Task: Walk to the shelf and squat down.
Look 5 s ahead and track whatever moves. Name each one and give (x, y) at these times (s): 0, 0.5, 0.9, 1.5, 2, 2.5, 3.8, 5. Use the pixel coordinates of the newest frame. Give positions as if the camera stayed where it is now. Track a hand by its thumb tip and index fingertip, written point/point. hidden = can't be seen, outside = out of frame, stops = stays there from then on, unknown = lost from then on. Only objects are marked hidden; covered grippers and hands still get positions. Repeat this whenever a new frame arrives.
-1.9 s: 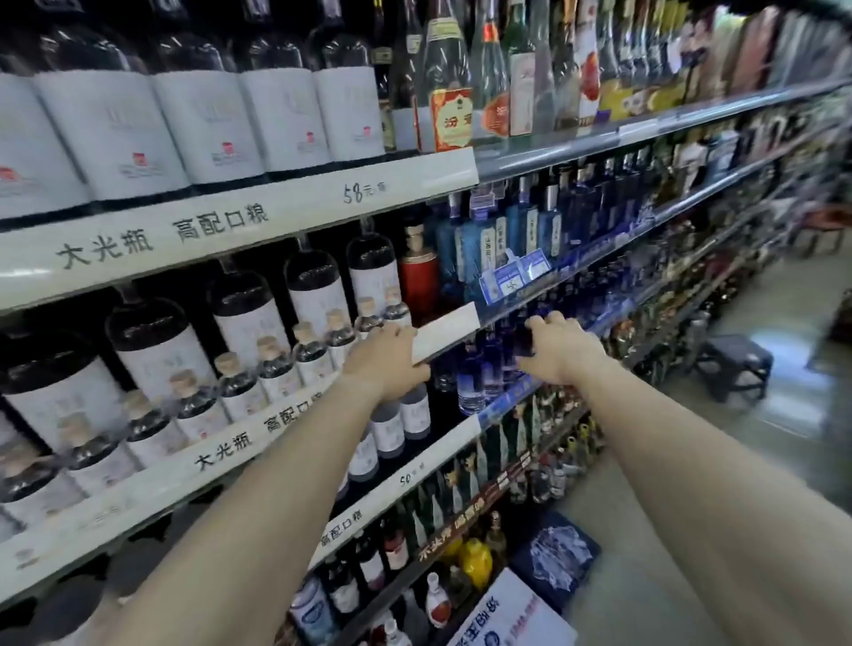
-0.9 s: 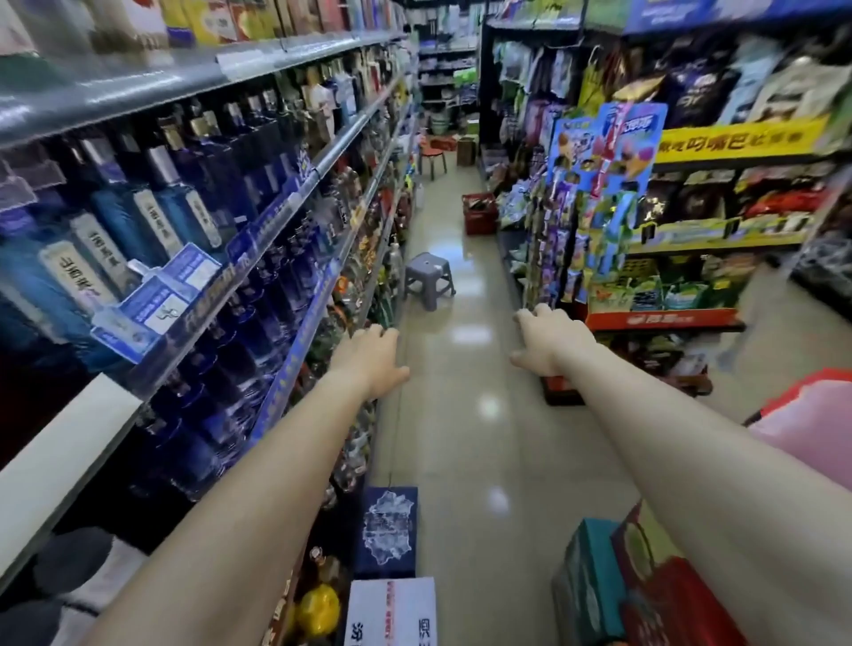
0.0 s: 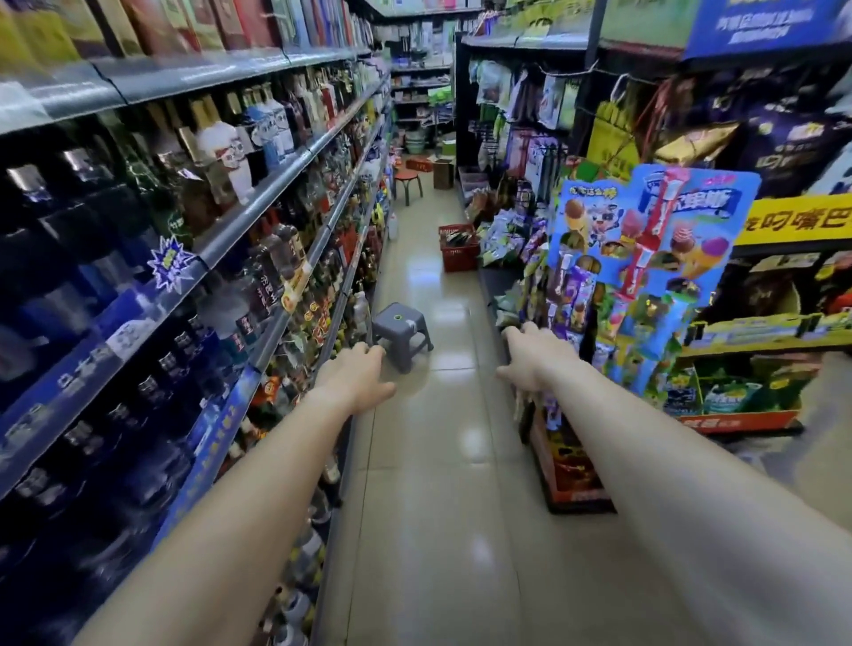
left hand: (394, 385)/(380, 357) (398, 266)/(392, 255) (407, 222)/(401, 214) (417, 192)/(416, 188) (446, 181)/(446, 179) (473, 166)/(473, 165) (500, 217)/(512, 222) (492, 293)/(504, 292)
right hand: (496, 370)/(509, 339) (454, 264)/(465, 250) (456, 220)/(464, 214) (452, 192)/(464, 189) (479, 184)/(488, 183) (495, 173)/(504, 172) (499, 222)/(512, 230) (487, 304)/(500, 308)

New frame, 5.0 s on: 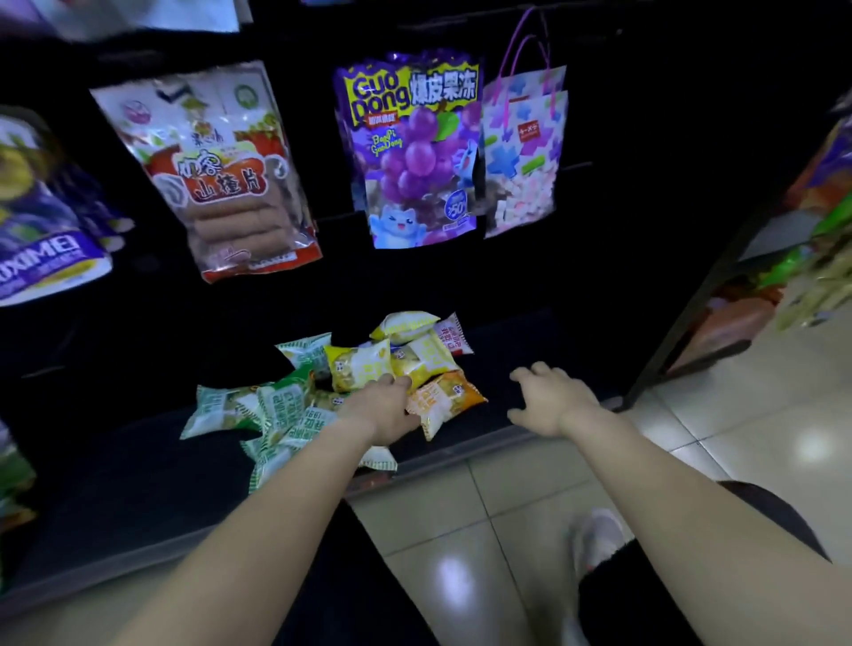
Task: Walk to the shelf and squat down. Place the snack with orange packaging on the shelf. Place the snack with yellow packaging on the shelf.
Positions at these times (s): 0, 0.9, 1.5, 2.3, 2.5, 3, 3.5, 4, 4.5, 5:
orange snack bag: (446, 401) (434, 402) (487, 366) (487, 379) (503, 354) (504, 347) (544, 305) (544, 295) (537, 292) (537, 292)
left hand: (420, 415)/(406, 380) (404, 404)/(401, 379) (445, 391)/(433, 352) (493, 383)/(487, 346) (499, 365)/(486, 319) (501, 356)/(483, 317) (544, 313)/(533, 285) (541, 298)/(534, 274) (475, 330)/(471, 302) (412, 364)/(408, 339)
right hand: (507, 413)/(513, 373) (433, 392)/(464, 387) (498, 383)/(500, 348) (501, 405)/(495, 362) (507, 382)/(511, 351) (540, 362)/(546, 331) (571, 367)/(576, 349) (556, 385)/(558, 372) (540, 348)/(545, 330) (460, 371)/(453, 345)

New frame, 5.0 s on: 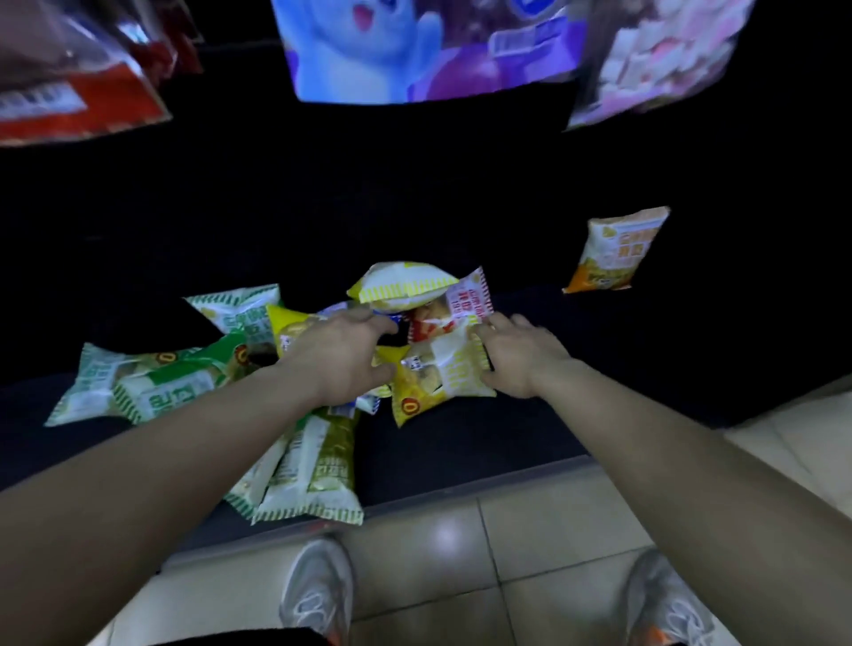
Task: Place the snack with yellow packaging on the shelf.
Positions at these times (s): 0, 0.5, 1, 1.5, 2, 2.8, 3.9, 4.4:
yellow snack bag: (437, 370) (443, 387) (505, 400) (534, 369) (582, 396) (633, 302) (656, 276) (656, 276)
left hand: (397, 362)/(395, 314) (379, 368)/(382, 332) (467, 426)/(458, 326) (554, 441)/(513, 349) (589, 416)/(576, 331) (642, 308)/(613, 269) (520, 350)/(512, 304) (371, 339)/(367, 296)
right hand: (480, 375)/(473, 326) (464, 406)/(466, 355) (542, 435)/(523, 353) (582, 435)/(589, 337) (617, 444)/(614, 345) (691, 405)/(702, 353) (639, 351)/(651, 299) (446, 346)/(443, 292)

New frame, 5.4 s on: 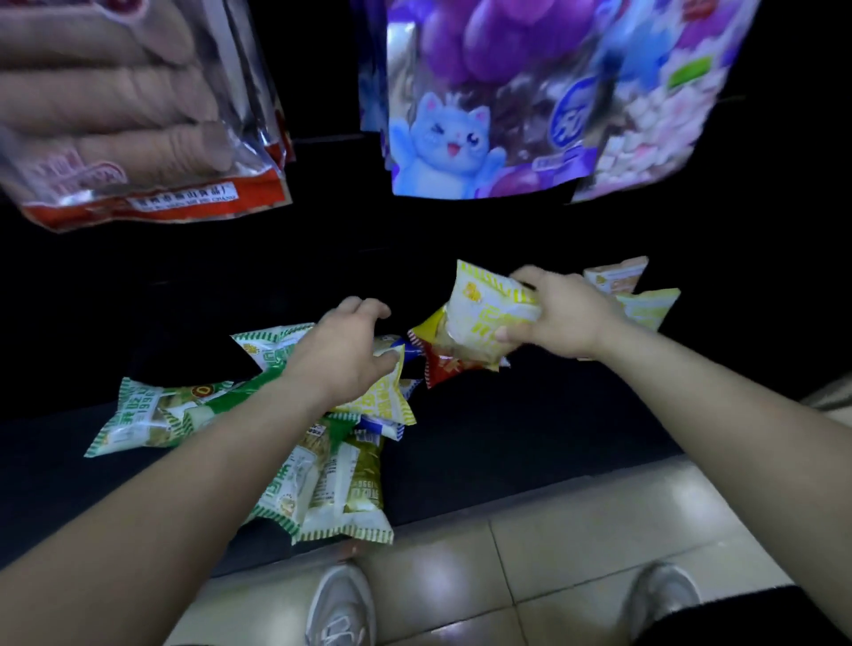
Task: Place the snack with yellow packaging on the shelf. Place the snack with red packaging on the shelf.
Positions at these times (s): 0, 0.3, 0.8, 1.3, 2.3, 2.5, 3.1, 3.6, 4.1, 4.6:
yellow snack bag: (479, 317) (580, 429) (631, 457) (642, 372) (660, 351) stops
red snack bag: (446, 365) (446, 365) (446, 365) (446, 365) (446, 365) (446, 365) (455, 346) (460, 344) (614, 403) (709, 446)
left hand: (398, 349)/(384, 302) (530, 436)/(507, 336) (632, 458)/(611, 388) (651, 370)/(622, 326) (571, 384)/(554, 349) (476, 394)/(460, 351) (425, 359)/(413, 325) (423, 359)/(415, 322) (598, 404)/(580, 322) (735, 462)/(731, 399)
right hand: (496, 336)/(504, 286) (607, 444)/(605, 395) (650, 460)/(633, 384) (767, 456)/(754, 433) (672, 412)/(665, 393) (608, 397)/(601, 369) (466, 348)/(497, 324) (466, 364)/(489, 328) (648, 447)/(626, 361) (752, 494)/(735, 398)

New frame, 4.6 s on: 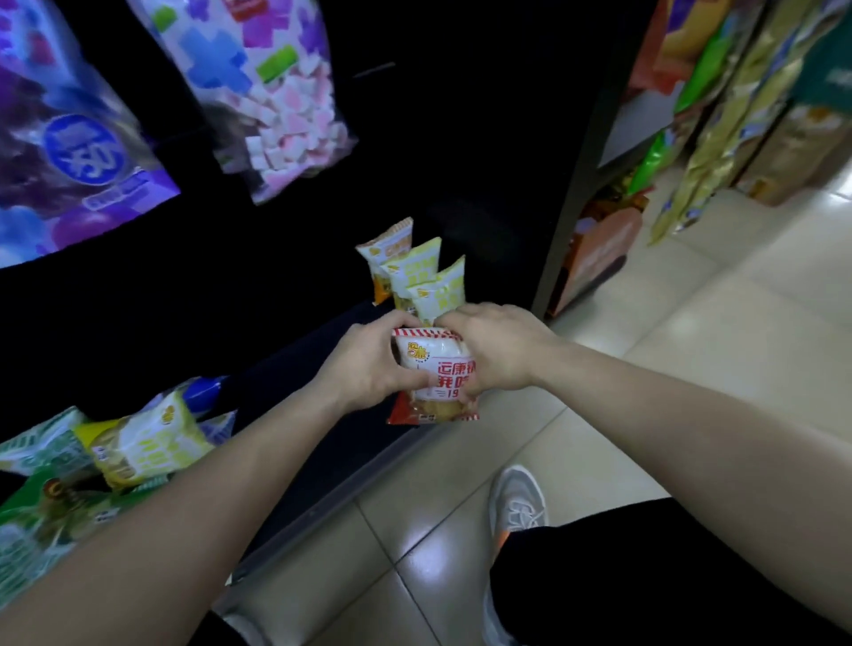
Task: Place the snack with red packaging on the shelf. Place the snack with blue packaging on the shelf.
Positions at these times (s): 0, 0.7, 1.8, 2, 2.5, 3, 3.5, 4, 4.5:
red snack bag: (435, 376) (469, 332) (479, 325) stops
yellow snack bag: (144, 442) (144, 442) (144, 442) (144, 442) (125, 442) (88, 418) (153, 427) (276, 396) (327, 334)
left hand: (434, 385)/(422, 335) (471, 328)/(444, 312) (161, 462)/(128, 422) (120, 474)/(92, 430) (66, 506)/(47, 461) (58, 490)/(38, 446) (172, 425)/(154, 374) (267, 398)/(256, 357) (324, 342)/(299, 306)
right hand: (460, 404)/(441, 329) (529, 378)/(532, 346) (297, 427)/(298, 379) (229, 456)/(230, 405) (150, 442)/(169, 366) (123, 432)/(125, 369) (182, 435)/(165, 366) (299, 397)/(291, 349) (377, 346)/(380, 291)

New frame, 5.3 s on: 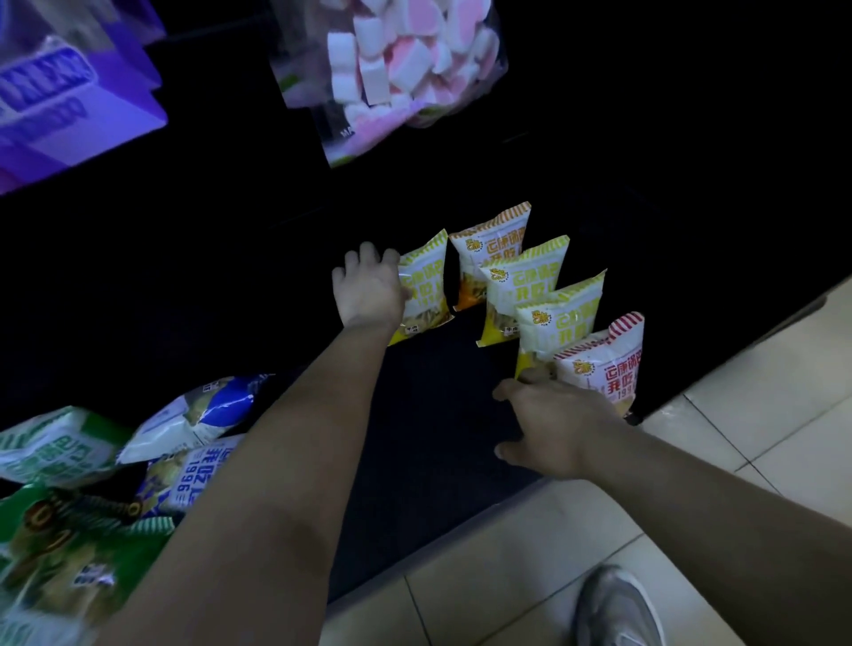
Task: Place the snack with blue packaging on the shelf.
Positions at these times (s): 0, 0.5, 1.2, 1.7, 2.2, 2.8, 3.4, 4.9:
blue snack bag: (189, 477) (189, 477) (185, 494) (195, 473) (249, 466) (376, 506) (434, 340) (396, 348)
left hand: (408, 291)/(386, 257) (283, 414)/(266, 355) (43, 599)/(41, 521) (53, 575)/(41, 509) (97, 529)/(76, 440) (373, 514)/(343, 412) (436, 335)/(404, 296) (57, 543)/(48, 464)
right hand: (492, 444)/(493, 386) (424, 436)/(429, 364) (202, 512)/(238, 463) (201, 492)/(229, 464) (286, 466)/(256, 396) (444, 485)/(429, 372) (521, 441)/(517, 381) (256, 469)/(274, 418)

